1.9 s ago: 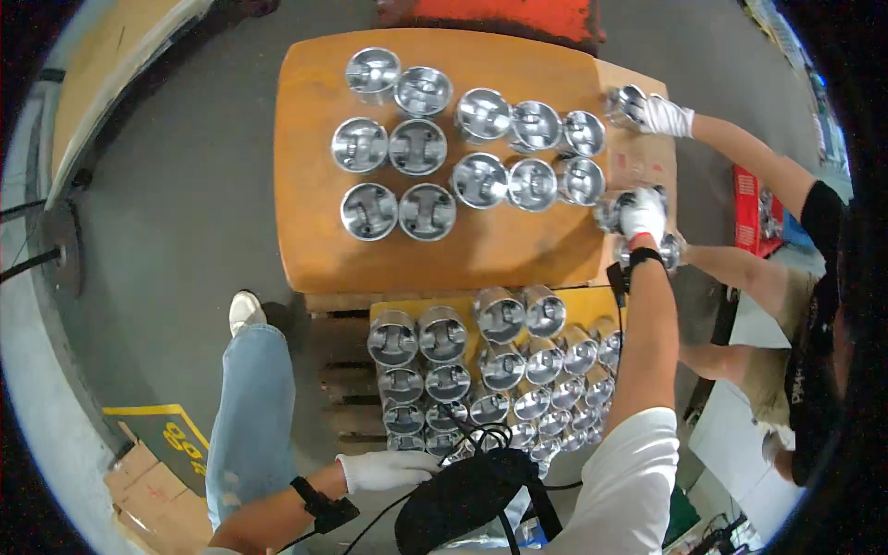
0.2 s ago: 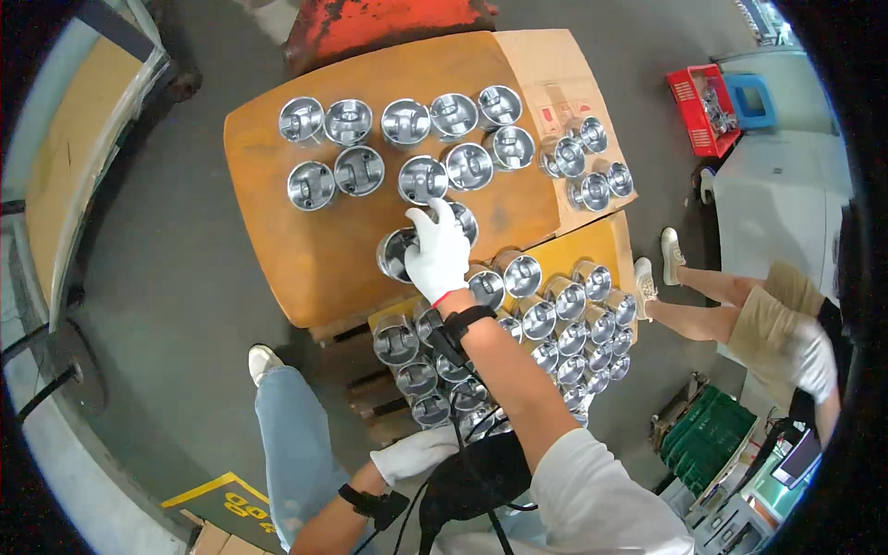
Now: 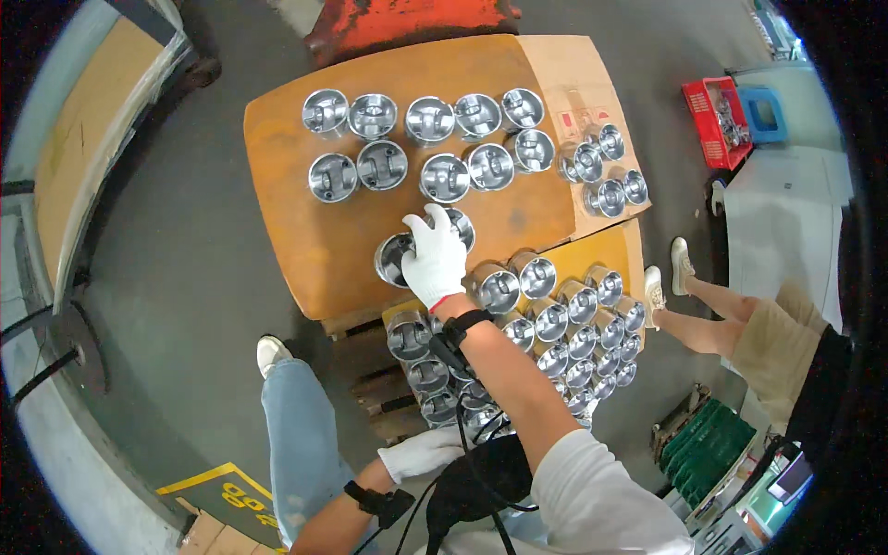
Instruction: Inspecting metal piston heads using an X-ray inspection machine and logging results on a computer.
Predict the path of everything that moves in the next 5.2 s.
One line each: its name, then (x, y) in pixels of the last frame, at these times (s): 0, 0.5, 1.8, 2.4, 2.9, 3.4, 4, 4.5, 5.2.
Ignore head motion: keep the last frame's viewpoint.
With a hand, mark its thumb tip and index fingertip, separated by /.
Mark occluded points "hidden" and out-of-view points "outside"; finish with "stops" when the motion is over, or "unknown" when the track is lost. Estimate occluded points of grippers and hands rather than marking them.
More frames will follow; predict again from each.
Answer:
large silver piston: (398, 259) (345, 234) (345, 233) (345, 233) (345, 233) (345, 233) (345, 233) hidden hidden
large silver piston: (451, 232) (401, 212) (390, 215) (390, 215) (390, 215) (390, 215) (390, 215) hidden hidden
left hand: (461, 453)/(475, 449) (447, 449)/(456, 443) (456, 443)/(466, 439) (457, 448)/(466, 446) (450, 496)/(467, 493) outside outside unknown
right hand: (415, 252)/(409, 221) (357, 232)/(356, 203) (496, 167)/(513, 151) (511, 248)/(517, 216) unknown

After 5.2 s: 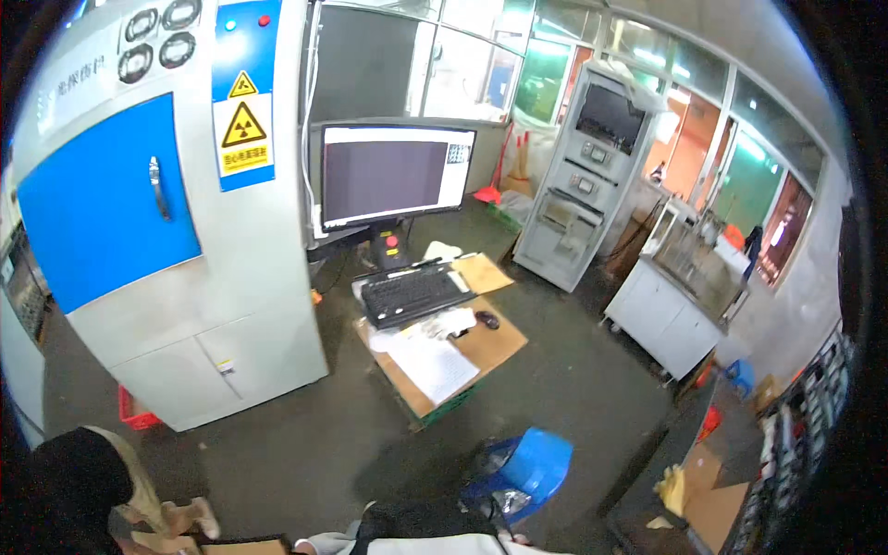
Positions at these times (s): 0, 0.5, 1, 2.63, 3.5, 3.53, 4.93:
left hand: (354, 544)/(354, 537) (382, 496)/(374, 502) (428, 483)/(423, 488) (483, 441)/(474, 439) (394, 395)/(383, 404) (395, 395)/(385, 404) (398, 406)/(389, 417)

